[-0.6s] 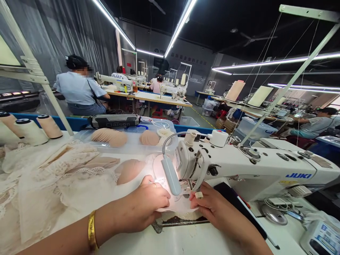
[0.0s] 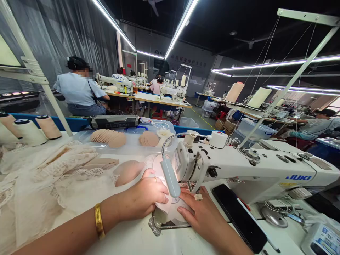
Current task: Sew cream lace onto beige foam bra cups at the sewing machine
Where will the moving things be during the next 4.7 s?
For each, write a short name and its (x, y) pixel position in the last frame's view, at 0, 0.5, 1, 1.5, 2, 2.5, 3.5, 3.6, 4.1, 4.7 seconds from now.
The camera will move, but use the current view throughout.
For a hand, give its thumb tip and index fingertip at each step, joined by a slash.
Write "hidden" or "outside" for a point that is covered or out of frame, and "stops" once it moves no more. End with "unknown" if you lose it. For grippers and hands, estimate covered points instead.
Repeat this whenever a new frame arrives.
cream lace piece with beige cup: (170, 202) (170, 203) (170, 201) (169, 200) (167, 196) (165, 189) (158, 180) (159, 178) (158, 177) (157, 175)
left hand: (155, 201)/(161, 209) (155, 200)/(160, 207) (157, 199)/(159, 207) (157, 200)/(160, 206) (161, 207)/(159, 210) (165, 213)/(159, 215) (152, 200)/(143, 203) (154, 205)/(144, 207) (159, 211)/(166, 212) (165, 202)/(167, 202)
right hand: (180, 207)/(174, 193) (182, 205)/(176, 193) (188, 195)/(182, 193) (188, 197)/(184, 197) (185, 205)/(178, 202) (182, 209)/(175, 212) (182, 203)/(175, 198) stops

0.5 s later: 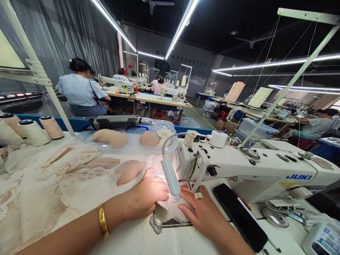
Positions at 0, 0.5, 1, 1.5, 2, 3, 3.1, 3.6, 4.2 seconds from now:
cream lace piece with beige cup: (170, 202) (170, 200) (169, 199) (168, 195) (165, 188) (159, 179) (159, 178) (159, 176) (157, 175)
left hand: (155, 199)/(161, 206) (157, 198)/(159, 206) (157, 199)/(161, 205) (162, 205)/(159, 209) (165, 212)/(159, 214) (153, 199)/(143, 202) (155, 204)/(144, 206) (160, 210)/(167, 211) (165, 201)/(167, 201)
right hand: (182, 204)/(177, 192) (188, 194)/(182, 193) (189, 196)/(184, 196) (185, 203)/(178, 201) (182, 208)/(175, 211) (182, 202)/(175, 197) stops

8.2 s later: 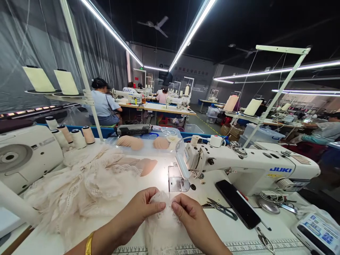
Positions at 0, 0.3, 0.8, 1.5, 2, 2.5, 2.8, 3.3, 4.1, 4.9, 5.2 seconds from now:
cream lace piece: (162, 225) (164, 223) (163, 219) (166, 229) (164, 232) (167, 204) (172, 202) (175, 204) (171, 187) (167, 180) (165, 180)
beige foam bra cup: (147, 166) (147, 166) (147, 166) (159, 204) (158, 211) (169, 195) (175, 192) (179, 191) (182, 185) (178, 179) (171, 176)
left hand: (168, 203)/(162, 202) (169, 197)/(163, 199) (135, 162)/(133, 157) (166, 200)/(165, 199) (164, 206)/(164, 199) (161, 208)/(162, 210) (168, 197)/(165, 203) (174, 196)/(177, 198) (179, 189)/(179, 193) (178, 186)/(177, 188) (170, 184)/(176, 184)
right hand: (172, 201)/(176, 213) (178, 189)/(178, 203) (174, 191)/(174, 203) (178, 191)/(172, 197) (177, 197)/(168, 197) (178, 198)/(173, 204) (187, 194)/(178, 197) (189, 196)/(181, 201) (190, 193)/(181, 190) (190, 192)/(182, 191) (186, 191)/(182, 192)

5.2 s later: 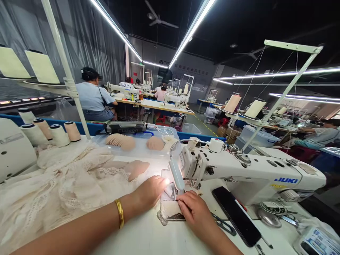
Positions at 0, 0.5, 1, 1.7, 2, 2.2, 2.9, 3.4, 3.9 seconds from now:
cream lace piece: (157, 186) (144, 224) (146, 237) (149, 238) (153, 228) (154, 226) (162, 219) (165, 233) (168, 228)
beige foam bra cup: (164, 184) (157, 231) (159, 245) (168, 245) (170, 233) (169, 231) (173, 228) (173, 212) (173, 205)
left hand: (162, 191)/(169, 192) (148, 219)/(153, 215) (158, 227)/(163, 215) (161, 246)/(168, 230) (158, 219)/(164, 212) (158, 207)/(165, 209) (170, 206)/(174, 208) unknown
right hand: (180, 200)/(175, 200) (164, 243)/(168, 213) unknown

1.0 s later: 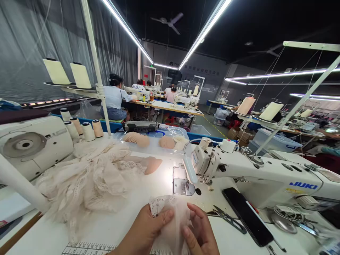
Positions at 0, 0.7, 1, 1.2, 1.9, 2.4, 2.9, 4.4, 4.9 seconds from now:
cream lace piece: (166, 216) (167, 218) (170, 211) (171, 210) (177, 205) (178, 219) (181, 216) (185, 206) (190, 201)
beige foam bra cup: (176, 223) (183, 225) (184, 217) (184, 215) (187, 214) (184, 203) (184, 197) (183, 188) (182, 184)
left hand: (176, 208)/(178, 202) (180, 220)/(184, 213) (176, 202)/(179, 199) (175, 193)/(180, 197) (186, 193)/(188, 197) unknown

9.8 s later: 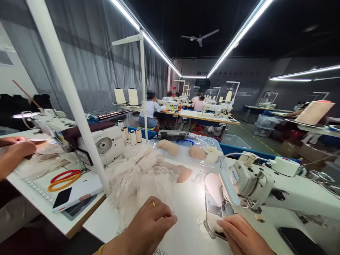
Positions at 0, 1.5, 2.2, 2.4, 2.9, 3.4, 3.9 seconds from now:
cream lace piece: hidden outside (199, 228) (195, 239) (195, 238) (197, 239) (201, 253)
beige foam bra cup: (183, 174) (183, 174) (183, 174) (183, 174) (186, 172) (199, 193) (201, 236)
left hand: (165, 220)/(177, 222) (196, 220)/(184, 222) (198, 220)/(193, 209) (195, 216)/(190, 209) (187, 172)/(186, 174) (197, 177)/(194, 184) (212, 237)/(219, 225)
right hand: (228, 231)/(216, 228) (201, 246)/(201, 248) (213, 238)/(214, 236) (218, 230)/(219, 235) (212, 213)/(214, 209) (226, 207)/(217, 208) (216, 226)/(212, 212)

